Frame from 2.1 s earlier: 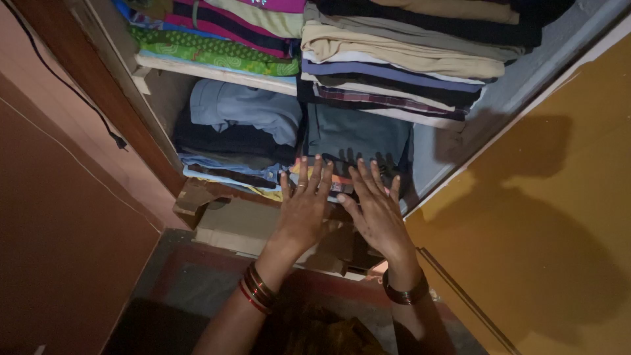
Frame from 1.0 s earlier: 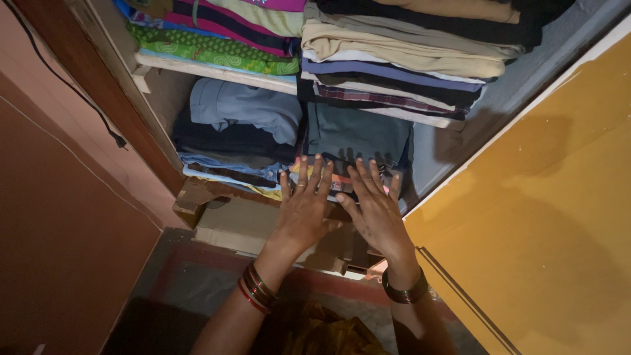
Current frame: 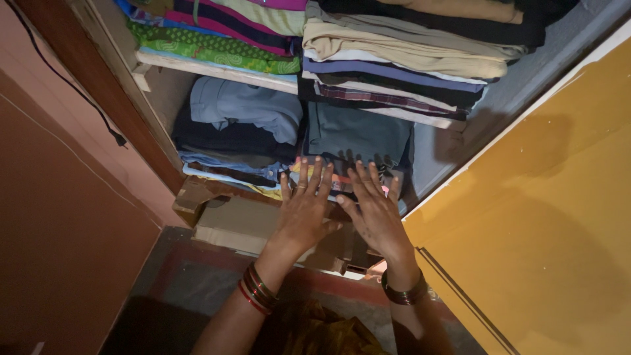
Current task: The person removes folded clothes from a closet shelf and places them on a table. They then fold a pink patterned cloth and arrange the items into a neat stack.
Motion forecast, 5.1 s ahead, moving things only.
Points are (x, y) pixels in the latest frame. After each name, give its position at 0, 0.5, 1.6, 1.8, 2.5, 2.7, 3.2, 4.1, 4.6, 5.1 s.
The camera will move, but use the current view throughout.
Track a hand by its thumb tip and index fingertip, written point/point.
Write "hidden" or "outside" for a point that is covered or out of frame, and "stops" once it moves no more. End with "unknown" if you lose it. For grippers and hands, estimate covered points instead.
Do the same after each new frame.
light blue folded trousers: (247, 105) (247, 105) (247, 105) (242, 126) (246, 131) (244, 133) (220, 154) outside outside outside
left hand: (339, 228)/(328, 165) (335, 230)/(322, 173) (209, 262)/(192, 227) (197, 266)/(176, 234) (224, 248)/(194, 225) (226, 251)/(197, 228) (195, 291)/(158, 275) outside outside outside
right hand: (338, 198)/(353, 172) (332, 200)/(341, 175) (285, 154)/(287, 148) (290, 136)/(295, 129) (281, 124)/(287, 110) (281, 123)/(281, 113) (237, 141)/(238, 113) outside outside outside

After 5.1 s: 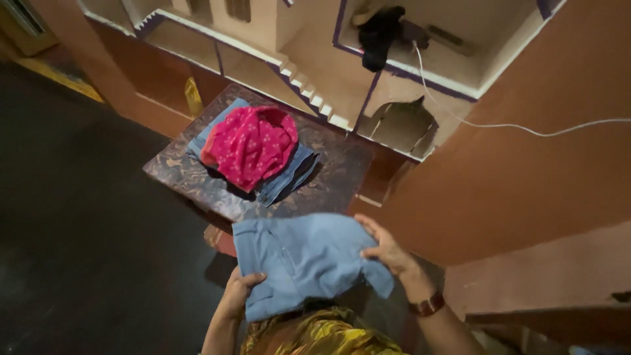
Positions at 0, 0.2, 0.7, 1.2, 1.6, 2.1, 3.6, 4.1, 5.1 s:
light blue folded trousers: (306, 261) (307, 215) (301, 191) (303, 187) (384, 177) stops
dark navy folded trousers: outside outside outside outside outside outside outside outside (326, 187)
left hand: (264, 274)/(266, 260) (273, 242)/(273, 226) (273, 240)/(260, 234) (288, 212)/(279, 202) (343, 212)/(340, 192) (403, 304)/(410, 283) outside outside (307, 228)/(295, 204)
right hand: (361, 255)/(353, 217) (372, 204)/(364, 166) (313, 191)/(312, 169) (312, 213)/(308, 196) (341, 220)/(343, 202) (408, 313)/(416, 293) outside outside (392, 206)/(382, 189)

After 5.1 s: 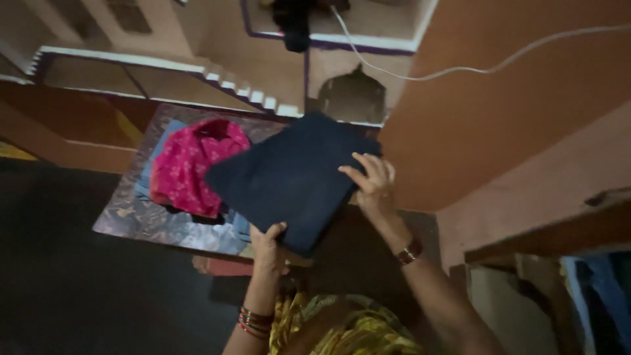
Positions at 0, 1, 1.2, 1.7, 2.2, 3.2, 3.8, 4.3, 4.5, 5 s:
grey-green folded trousers: outside outside outside outside outside outside outside (410, 257) (369, 249) (299, 183)
left hand: (283, 229)/(266, 208) (335, 215)/(329, 203) (384, 221)/(379, 204) (531, 320)/(540, 303) (541, 340)/(549, 324) (528, 332)/(534, 315) (450, 278)/(447, 268) (320, 247)/(342, 249) (298, 264)/(308, 246) (241, 252)/(219, 228)
right hand: (360, 183)/(345, 170) (358, 231)/(357, 218) (409, 254)/(410, 244) (619, 345)/outside outside outside outside (466, 260)/(448, 246) (426, 241)/(415, 226) (361, 166)/(352, 143)

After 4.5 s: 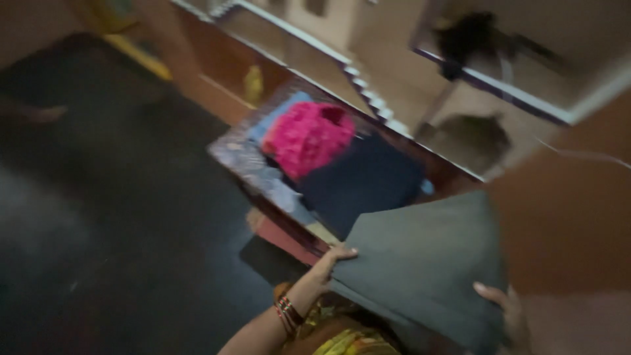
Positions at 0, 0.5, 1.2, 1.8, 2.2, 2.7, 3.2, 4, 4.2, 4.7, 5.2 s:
grey-green folded trousers: (424, 268) (374, 180) (360, 178) (356, 168) stops
pink patterned cloth: (310, 136) (310, 136) (310, 136) (308, 133) (314, 131) (217, 103) (200, 162) (260, 214) (290, 211) (236, 93) (323, 106)
left hand: (354, 249)/(364, 241) (321, 213)/(307, 187) (341, 228)/(335, 216) (296, 166)/(275, 159) (302, 157)/(290, 151) (178, 121)/(170, 107) (157, 206)/(165, 187) (281, 240)/(274, 198) (268, 222)/(273, 203) (249, 119)/(231, 104) (315, 122)/(307, 114)
right hand: (483, 288)/(474, 271) (452, 192)/(448, 171) (352, 211)/(363, 186) (351, 206)/(363, 182) (349, 206)/(361, 182) (349, 205)/(361, 181) (337, 204)/(351, 174) (293, 203)/(280, 209) (317, 199)/(311, 193) (343, 221)/(347, 201) (341, 219)/(344, 200)

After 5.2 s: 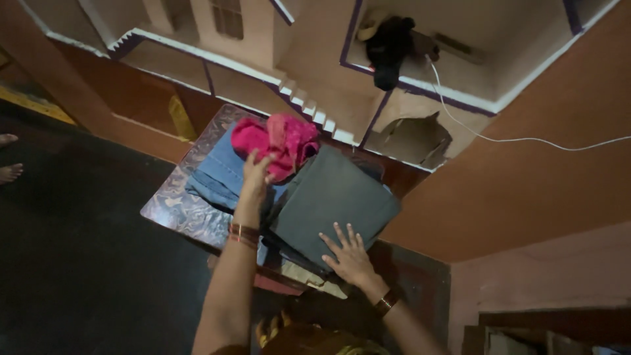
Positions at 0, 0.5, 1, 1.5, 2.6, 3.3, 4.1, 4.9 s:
left hand: (272, 157)/(262, 149) (226, 236)/(218, 237) (244, 242)/(242, 245) (246, 243)/(241, 246) (246, 253)/(241, 255) (251, 255)/(245, 258) (405, 287)/(398, 270) outside
right hand: (323, 257)/(322, 234) (323, 256)/(323, 234) (352, 257)/(361, 251) (354, 262)/(353, 258) (357, 269)/(356, 267) (360, 271)/(360, 269) (462, 346)/(455, 343) outside

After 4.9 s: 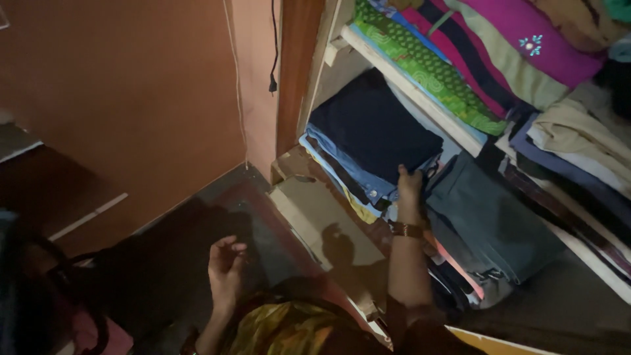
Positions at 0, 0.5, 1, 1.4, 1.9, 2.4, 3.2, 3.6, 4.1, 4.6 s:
dark navy folded trousers: (375, 126) (371, 123) (375, 126) (257, 178) outside outside outside outside outside hidden
folded blue denim jeans: (350, 170) (350, 170) (350, 170) (350, 170) (350, 170) (350, 170) (350, 170) (350, 170) (350, 170) (364, 139)
left hand: (241, 253)/(234, 239) (235, 255)/(227, 239) (224, 254)/(217, 240) (196, 251)/(200, 247) outside outside/(10, 353) outside (88, 295)/(53, 288) (241, 236)/(239, 220) (245, 249)/(249, 236)
right hand: (401, 165)/(412, 168) (397, 149)/(395, 155) (405, 137)/(409, 122) (295, 197)/(301, 173) (1, 260)/outside outside (18, 287)/(3, 257) (218, 206)/(222, 188) (382, 190)/(390, 182) (376, 184)/(396, 171)

